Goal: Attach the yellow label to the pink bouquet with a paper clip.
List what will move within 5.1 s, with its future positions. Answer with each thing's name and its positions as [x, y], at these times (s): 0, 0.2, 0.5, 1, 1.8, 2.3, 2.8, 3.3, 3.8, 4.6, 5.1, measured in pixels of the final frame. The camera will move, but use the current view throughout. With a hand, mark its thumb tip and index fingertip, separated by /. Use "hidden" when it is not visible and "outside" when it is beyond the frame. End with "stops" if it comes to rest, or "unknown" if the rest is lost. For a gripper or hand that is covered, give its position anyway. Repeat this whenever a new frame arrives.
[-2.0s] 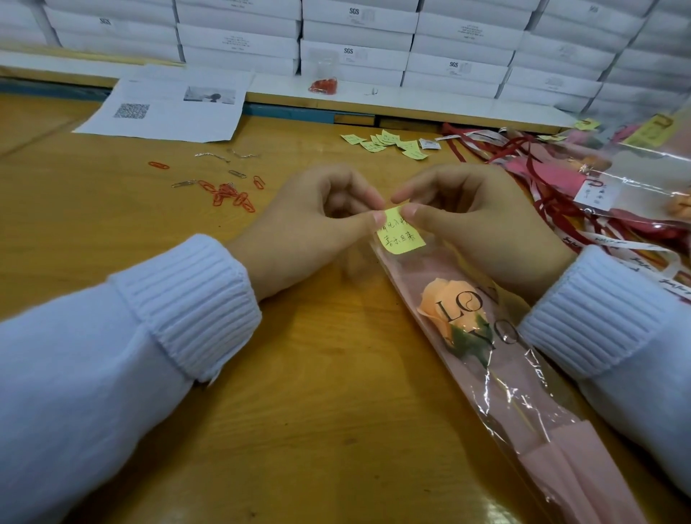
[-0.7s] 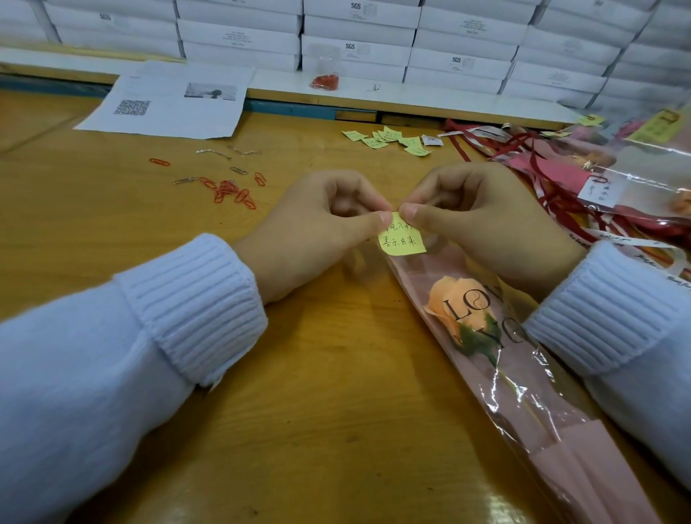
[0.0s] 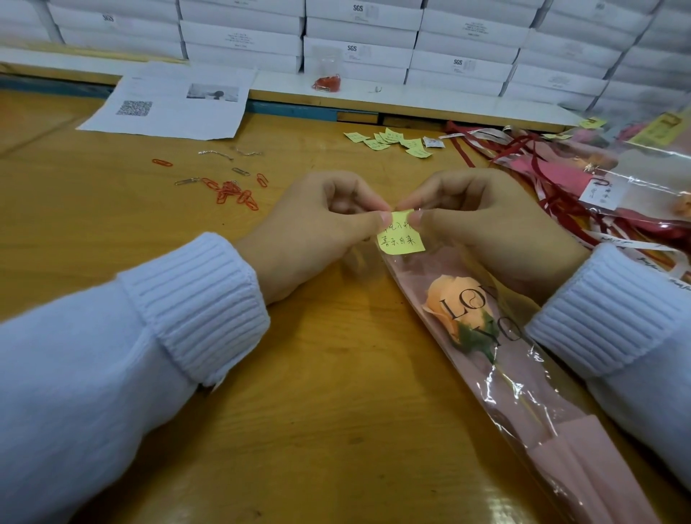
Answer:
red paper clip: [262, 180] [262, 180] [262, 180] [277, 184] [296, 188] [295, 179] [297, 175] [290, 181] [288, 170] [289, 177] [303, 177]
left hand: [389, 217]/[389, 219] [388, 216]/[390, 217] [384, 205]/[386, 209] [269, 187]/[272, 185] [291, 183]/[292, 181] [297, 171]/[290, 157] [296, 167]/[294, 156] [287, 174]/[286, 162] [286, 160]/[284, 159] [291, 175]/[295, 151] [303, 177]/[306, 175]

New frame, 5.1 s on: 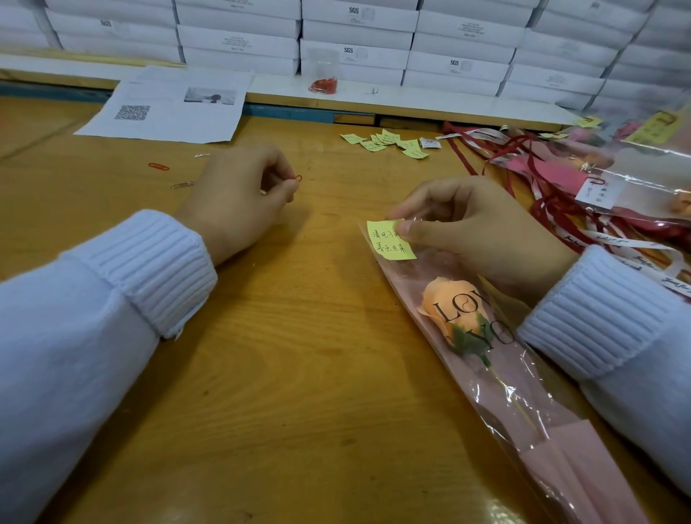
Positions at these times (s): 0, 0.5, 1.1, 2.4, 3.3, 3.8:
red paper clip: [297, 179] hidden hidden [304, 182] [379, 216] [378, 229]
left hand: [298, 179]/[301, 177] [298, 171]/[316, 167] [316, 179]/[315, 185] [309, 177]/[311, 165] [385, 194]/[367, 203] [388, 207]/[385, 214]
right hand: [394, 227]/[386, 225] [396, 225]/[388, 223] [396, 225]/[390, 224] [395, 227]/[387, 224] [383, 230]/[380, 214] [382, 231]/[388, 211]

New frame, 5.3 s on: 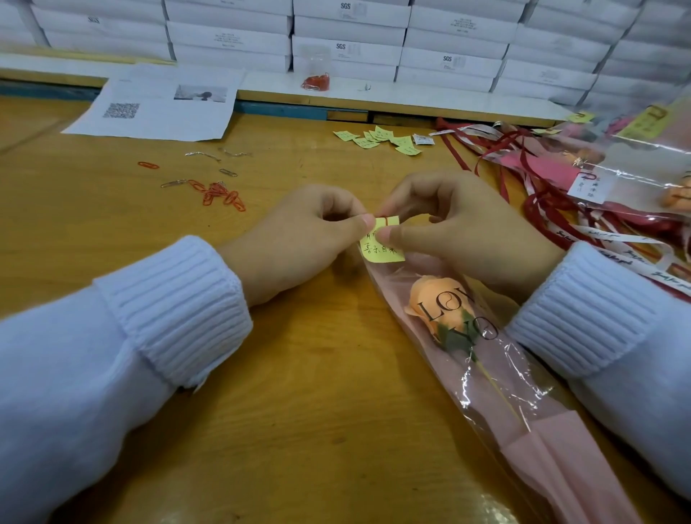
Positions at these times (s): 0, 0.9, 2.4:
peach rose bouquet in pink wrap and clear sleeve: [484, 372] [479, 367] [488, 356]
yellow handwritten label: [381, 241] [378, 237] [393, 203]
red paper clip: [385, 224] [393, 221] [402, 199]
left hand: [377, 213]/[382, 234] [374, 207]/[376, 226] [441, 251]/[423, 248]
right hand: [375, 234]/[373, 221] [381, 230]/[386, 223] [398, 189]/[397, 182]

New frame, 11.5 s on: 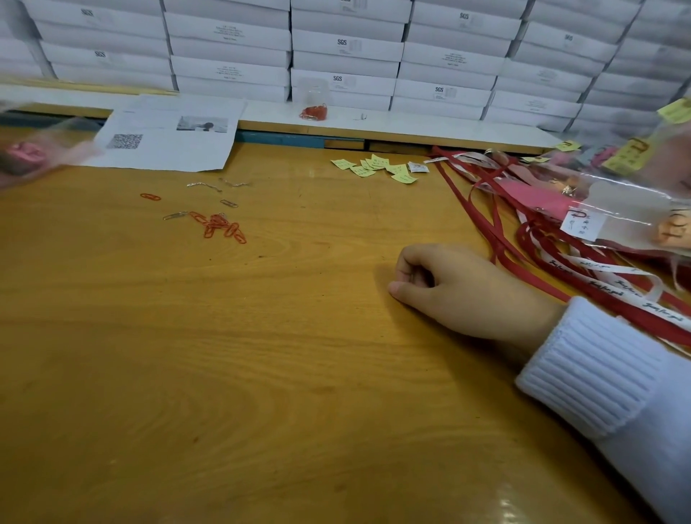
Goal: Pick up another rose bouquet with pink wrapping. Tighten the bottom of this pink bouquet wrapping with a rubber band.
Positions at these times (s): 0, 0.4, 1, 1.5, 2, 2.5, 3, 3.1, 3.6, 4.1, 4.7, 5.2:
second peach rose bouquet with long pink wrapping: hidden hidden [367, 280] [406, 297] [369, 304] [389, 307] [390, 307] [393, 307] [391, 307] [399, 310] [395, 305] [393, 293]
right hand: [382, 283]/[394, 291] [383, 283]/[393, 291] [404, 220]/[384, 247] [385, 261]/[385, 274] [405, 236]/[402, 261] [386, 255]/[392, 269] [392, 265]/[377, 267] [392, 265]/[384, 270] [380, 280]/[382, 288] [381, 275]/[388, 288] [377, 271]/[385, 294] [390, 268]/[362, 276]

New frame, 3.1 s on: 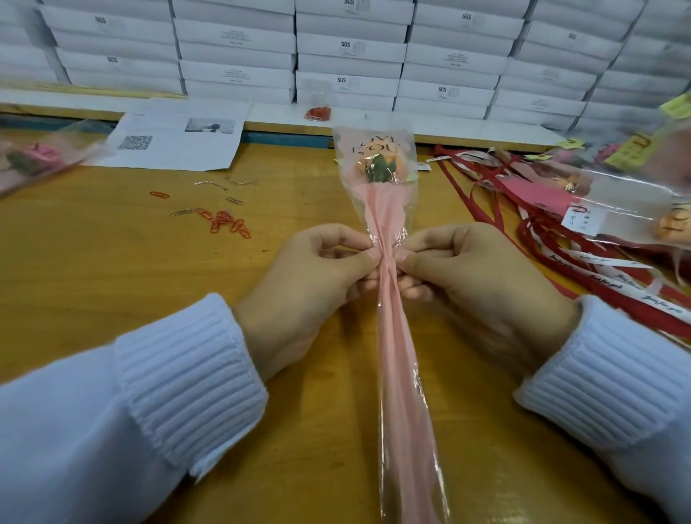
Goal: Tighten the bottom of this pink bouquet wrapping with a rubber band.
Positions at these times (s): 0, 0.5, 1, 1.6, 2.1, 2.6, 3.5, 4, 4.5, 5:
second peach rose bouquet with long pink wrapping: [391, 297] [390, 298] [398, 300] [393, 296] [390, 283] [402, 286] [398, 293] [405, 289] [409, 287] [400, 291]
left hand: [382, 255]/[383, 252] [376, 261]/[382, 260] [381, 251]/[394, 276] [376, 253]/[382, 274] [383, 237]/[391, 252] [397, 241]/[408, 254] [397, 254]/[384, 275] [395, 247]/[382, 265] [408, 240]/[401, 259] [403, 258]/[394, 272]
right hand: [390, 256]/[382, 261] [379, 271]/[381, 279] [380, 266]/[386, 280] [376, 263]/[384, 285] [387, 257]/[360, 266] [384, 263]/[363, 276] [380, 270]/[370, 294] [391, 269]/[379, 280] [382, 270]/[374, 274] [392, 281]/[379, 292]

